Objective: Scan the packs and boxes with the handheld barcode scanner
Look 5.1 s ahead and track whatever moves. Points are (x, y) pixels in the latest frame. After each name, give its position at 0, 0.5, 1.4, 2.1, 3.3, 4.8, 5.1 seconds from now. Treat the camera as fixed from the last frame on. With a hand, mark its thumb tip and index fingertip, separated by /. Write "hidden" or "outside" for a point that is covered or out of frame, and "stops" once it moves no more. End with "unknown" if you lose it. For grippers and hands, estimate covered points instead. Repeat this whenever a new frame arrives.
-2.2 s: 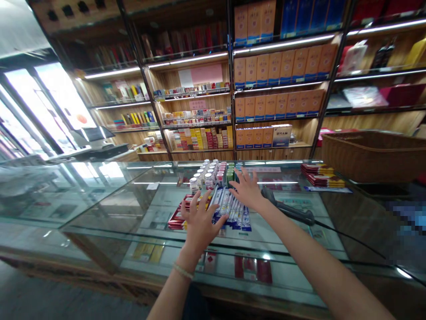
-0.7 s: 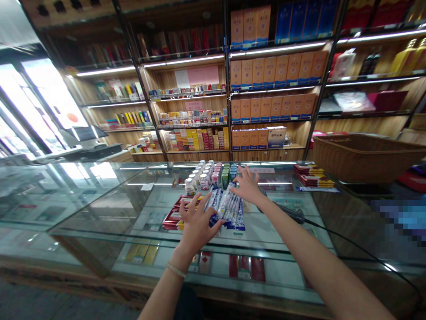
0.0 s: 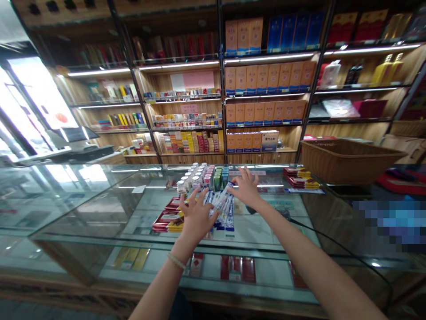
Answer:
blue and white stick pack: (221, 198) (231, 187) (250, 175) (251, 175) (247, 178) (242, 178) (242, 178)
black handheld barcode scanner: (268, 210) (268, 210) (268, 210) (268, 210) (268, 210) (266, 199) (265, 201)
left hand: (217, 211)/(213, 212) (221, 196)/(219, 197) (237, 177)/(239, 176) (245, 181)/(244, 175) (238, 182)/(238, 178) (235, 183)/(235, 178) (235, 182)/(234, 177)
right hand: (229, 188)/(232, 185) (242, 181)/(245, 181) (263, 174)/(263, 176) (261, 176)/(263, 180) (258, 184)/(256, 173) (264, 206)/(263, 197) (263, 209)/(261, 197)

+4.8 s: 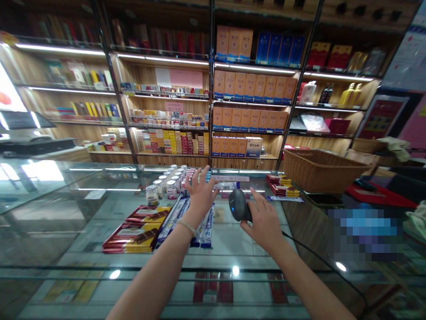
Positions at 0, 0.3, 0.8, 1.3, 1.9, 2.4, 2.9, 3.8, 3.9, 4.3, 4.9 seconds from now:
black handheld barcode scanner: (249, 212) (247, 213) (246, 217) (246, 217) (246, 216) (244, 217) (247, 222) stops
right hand: (246, 218)/(246, 208) (244, 221)/(243, 208) (241, 223)/(243, 210) (242, 222)/(243, 205) (244, 221)/(245, 214) (240, 223)/(243, 215) (240, 228)/(242, 218) (239, 192)/(240, 176) (240, 192)/(241, 179) (238, 195)/(239, 186) (243, 189)/(243, 188)

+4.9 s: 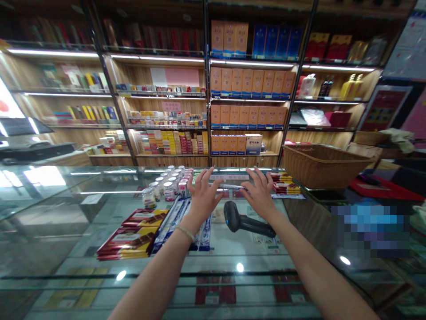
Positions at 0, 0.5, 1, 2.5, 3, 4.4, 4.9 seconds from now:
blue and white stick pack: (230, 188) (230, 189) (231, 187) (237, 179) (266, 178) (291, 191) (290, 193)
right hand: (242, 189)/(241, 188) (242, 189)/(242, 189) (243, 191)/(245, 183) (253, 182)/(255, 176) (284, 181)/(283, 173) (308, 193)/(306, 188) (309, 197)/(304, 192)

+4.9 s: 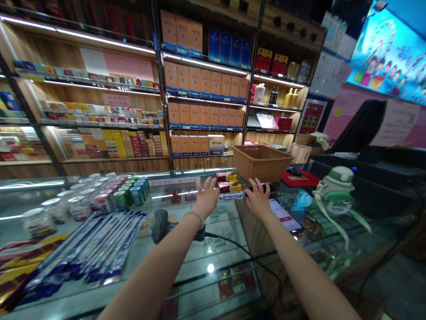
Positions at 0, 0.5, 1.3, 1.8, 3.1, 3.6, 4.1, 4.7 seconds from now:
left hand: (214, 199)/(219, 193) (217, 203)/(222, 192) (221, 208)/(223, 200) (222, 210)/(222, 195) (167, 200)/(168, 188) (124, 212)/(130, 201) (109, 229)/(115, 217) (112, 257)/(117, 241)
right hand: (248, 197)/(245, 193) (247, 197)/(242, 188) (239, 201)/(242, 199) (239, 201)/(239, 190) (206, 198)/(207, 189) (165, 210)/(169, 200) (141, 219)/(150, 209) (133, 226)/(141, 215)

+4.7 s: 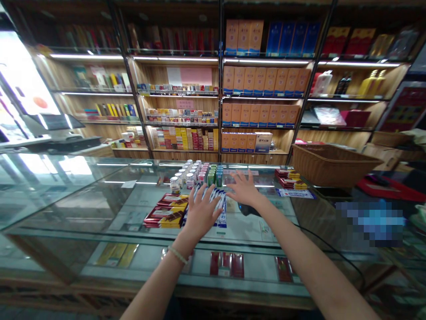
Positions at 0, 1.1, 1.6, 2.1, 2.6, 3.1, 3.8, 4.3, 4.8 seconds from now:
blue and white stick pack: hidden hidden (226, 207) (226, 206) (227, 204) (231, 201) (235, 195) (244, 176) (247, 172)
left hand: (221, 208)/(221, 199) (227, 228)/(227, 219) (226, 230)/(226, 220) (226, 230)/(226, 221) (227, 229)/(227, 218) (225, 222)/(222, 204) (223, 209)/(221, 208) (226, 179)/(225, 179) (230, 172)/(229, 172)
right hand: (226, 193)/(227, 187) (226, 200)/(229, 195) (227, 202)/(230, 196) (227, 199)/(229, 195) (230, 192)/(231, 192) (239, 184)/(241, 186) (251, 181)/(253, 185) (261, 171)/(262, 175) (263, 170)/(264, 174)

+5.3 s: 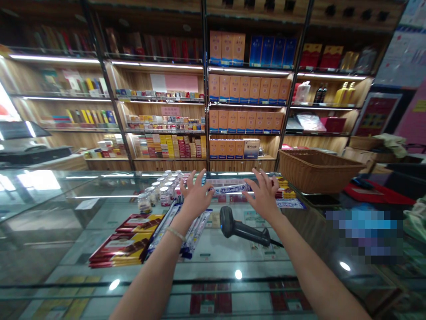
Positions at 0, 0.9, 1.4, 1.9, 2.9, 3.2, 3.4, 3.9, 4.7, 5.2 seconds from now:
left hand: (212, 190)/(213, 192) (220, 195)/(217, 184) (220, 196)/(219, 191) (221, 197)/(220, 192) (222, 195)/(220, 195) (223, 197)/(221, 190) (221, 195)/(220, 193) (221, 195)/(220, 195) (223, 199)/(223, 191) (222, 199)/(222, 193)
right hand: (245, 191)/(245, 182) (242, 195)/(243, 189) (241, 196)/(242, 190) (240, 196)/(242, 191) (240, 195)/(241, 194) (240, 196)/(241, 195) (240, 196)/(240, 195) stops

